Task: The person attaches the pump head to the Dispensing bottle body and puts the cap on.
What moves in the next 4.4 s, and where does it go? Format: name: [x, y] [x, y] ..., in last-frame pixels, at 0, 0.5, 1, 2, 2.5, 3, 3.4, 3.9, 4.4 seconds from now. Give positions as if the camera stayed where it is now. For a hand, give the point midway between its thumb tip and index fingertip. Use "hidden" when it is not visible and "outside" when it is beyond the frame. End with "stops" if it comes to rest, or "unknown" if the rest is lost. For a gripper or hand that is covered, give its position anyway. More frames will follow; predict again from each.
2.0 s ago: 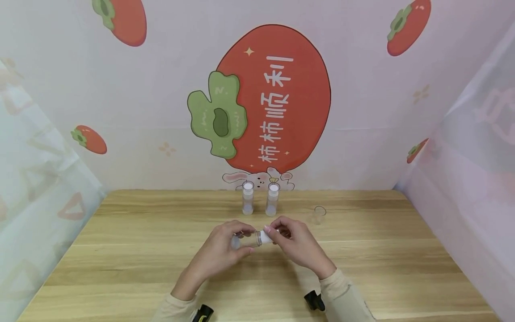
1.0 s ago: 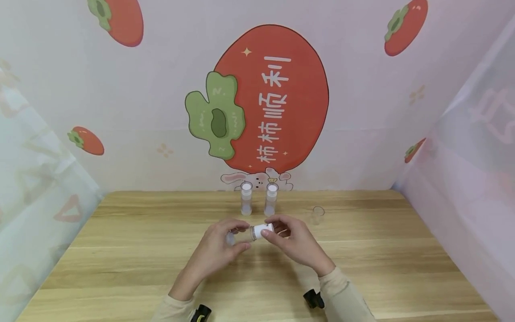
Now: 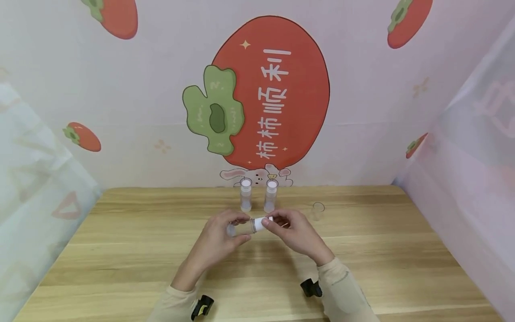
right hand: [259, 224] [257, 227] [257, 225] [254, 228] [254, 225] [254, 229] [260, 227] [298, 209] [312, 208]

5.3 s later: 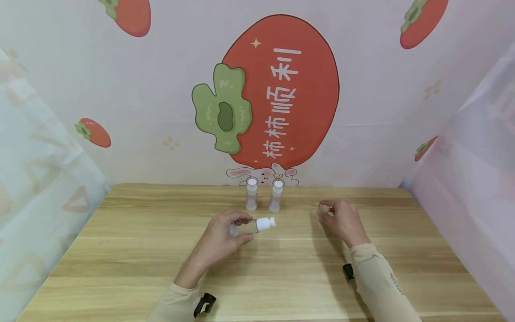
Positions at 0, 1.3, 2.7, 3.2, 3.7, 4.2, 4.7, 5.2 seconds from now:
clear dispensing bottle body: [244, 228] [243, 227] [249, 228] [251, 229] [253, 231] [252, 229] [241, 222] [230, 201]
white pump head: [266, 224] [264, 222] [270, 224] [273, 224] [275, 226] [274, 227] [260, 215] [231, 182]
clear plastic cap: [323, 212] [291, 218] [272, 223] [274, 223] [277, 227] [276, 227] [262, 215] [231, 180]
left hand: [248, 230] [247, 230] [253, 231] [255, 231] [259, 233] [259, 232] [245, 221] [227, 194]
right hand: [317, 208] [292, 211] [271, 222] [274, 224] [275, 226] [275, 226] [270, 215] [275, 229]

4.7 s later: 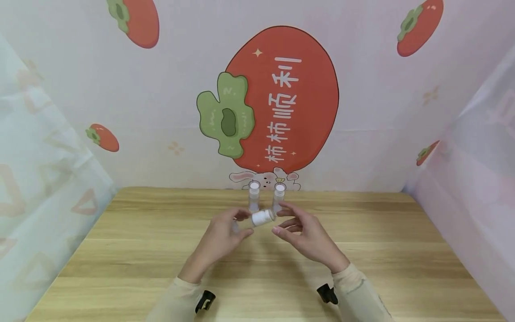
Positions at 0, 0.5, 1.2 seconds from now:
clear dispensing bottle body: [243, 224] [233, 204] [231, 206]
white pump head: [262, 217] [234, 185] [229, 191]
clear plastic cap: [263, 216] [234, 184] [229, 189]
left hand: [247, 224] [230, 196] [227, 200]
right hand: [271, 218] [277, 231] [278, 237]

